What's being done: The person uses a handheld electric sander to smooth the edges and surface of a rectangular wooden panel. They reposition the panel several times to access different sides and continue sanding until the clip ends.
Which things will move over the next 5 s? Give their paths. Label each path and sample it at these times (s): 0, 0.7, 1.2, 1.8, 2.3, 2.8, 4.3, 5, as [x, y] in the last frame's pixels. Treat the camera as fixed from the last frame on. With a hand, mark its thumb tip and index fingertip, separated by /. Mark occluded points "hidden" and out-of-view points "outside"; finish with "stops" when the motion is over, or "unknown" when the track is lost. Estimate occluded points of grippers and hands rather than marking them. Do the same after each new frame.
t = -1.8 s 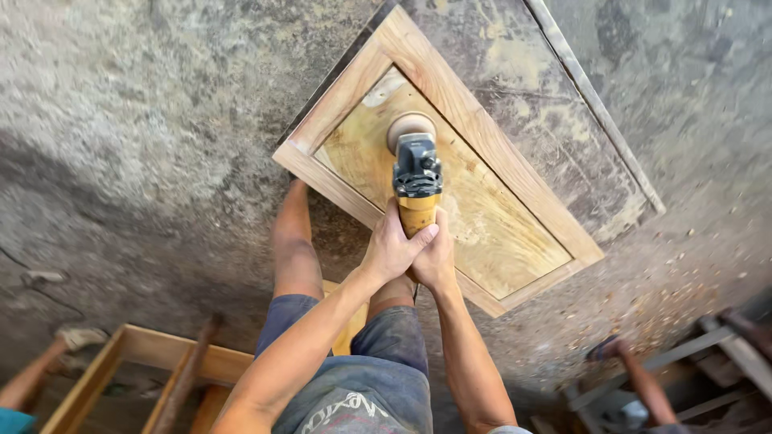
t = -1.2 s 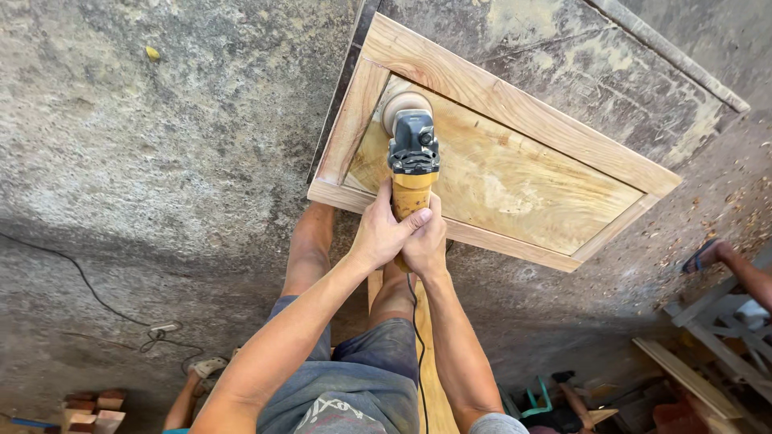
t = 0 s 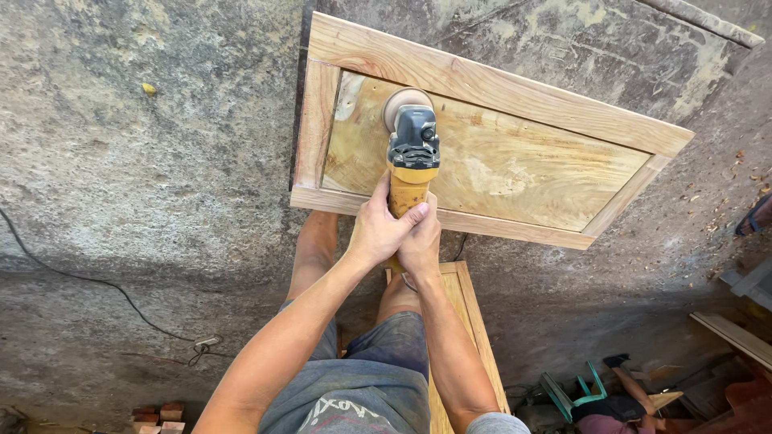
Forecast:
yellow and black electric sander: [413, 168] [456, 179] [425, 171] [432, 164] [451, 174] [383, 152] [496, 169] [527, 177]
left hand: [422, 204]/[393, 170] [473, 218]/[441, 178] [459, 213]/[431, 186] [463, 206]/[434, 175] [467, 213]/[433, 171] [411, 194]/[383, 165] [517, 211]/[480, 175] [533, 215]/[500, 173]
right hand: [398, 202]/[407, 187] [445, 216]/[454, 201] [424, 218]/[439, 193] [429, 208]/[443, 186] [434, 211]/[447, 196] [382, 198]/[397, 174] [486, 207]/[493, 190] [501, 209]/[506, 193]

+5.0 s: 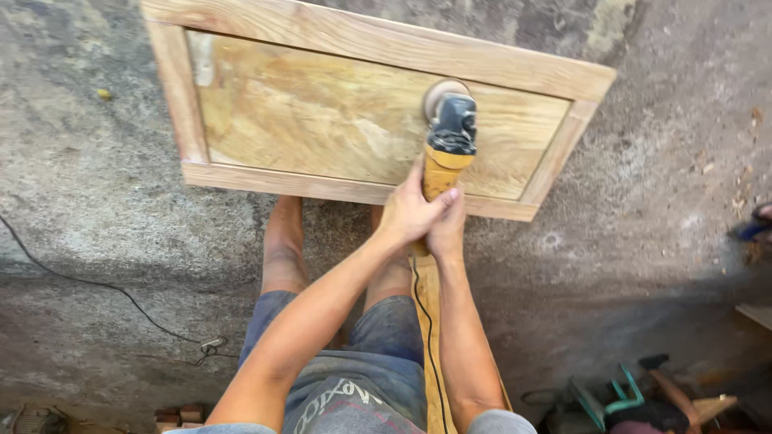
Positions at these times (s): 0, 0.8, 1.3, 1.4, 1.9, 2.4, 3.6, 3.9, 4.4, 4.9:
yellow and black electric sander: [448, 153] [284, 138] [362, 147] [327, 145] [436, 163] [349, 149] [385, 147] [408, 149] [454, 157] [453, 160]
left hand: [452, 192]/[421, 151] [311, 175]/[294, 152] [372, 183]/[345, 152] [352, 179]/[331, 153] [438, 202]/[409, 155] [361, 187]/[335, 151] [397, 185]/[368, 151] [422, 186]/[393, 151] [472, 196]/[436, 158] [480, 202]/[452, 172]
right hand: [426, 190]/[433, 173] [295, 181]/[309, 159] [353, 186]/[363, 172] [335, 185]/[346, 166] [412, 197]/[424, 183] [341, 192]/[355, 177] [377, 189]/[387, 179] [399, 188]/[408, 174] [441, 198]/[454, 186] [444, 207]/[457, 190]

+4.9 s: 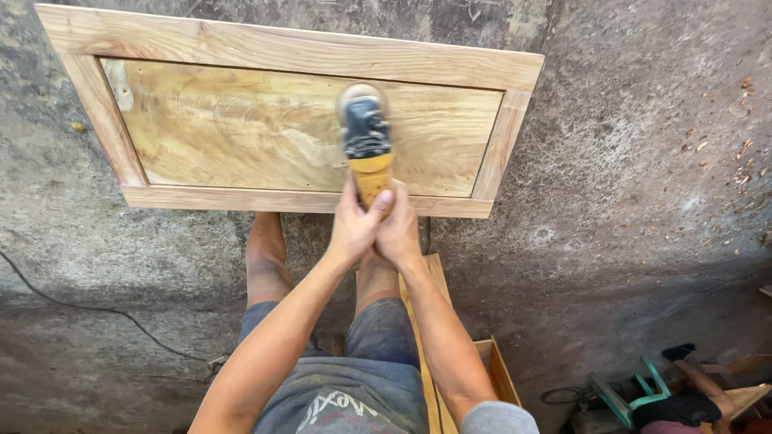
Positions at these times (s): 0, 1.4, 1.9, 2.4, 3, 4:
yellow and black electric sander: [368, 154] [304, 153] [306, 149] [225, 151] stops
left hand: [393, 196]/[370, 167] [308, 190]/[286, 157] [316, 190]/[293, 160] [244, 186]/[234, 161] [248, 186]/[236, 160] [260, 181]/[247, 156]
right hand: [369, 204]/[384, 185] [295, 197]/[312, 184] [306, 196]/[318, 183] [241, 197]/[258, 172] [241, 193]/[257, 175] [255, 200]/[273, 175]

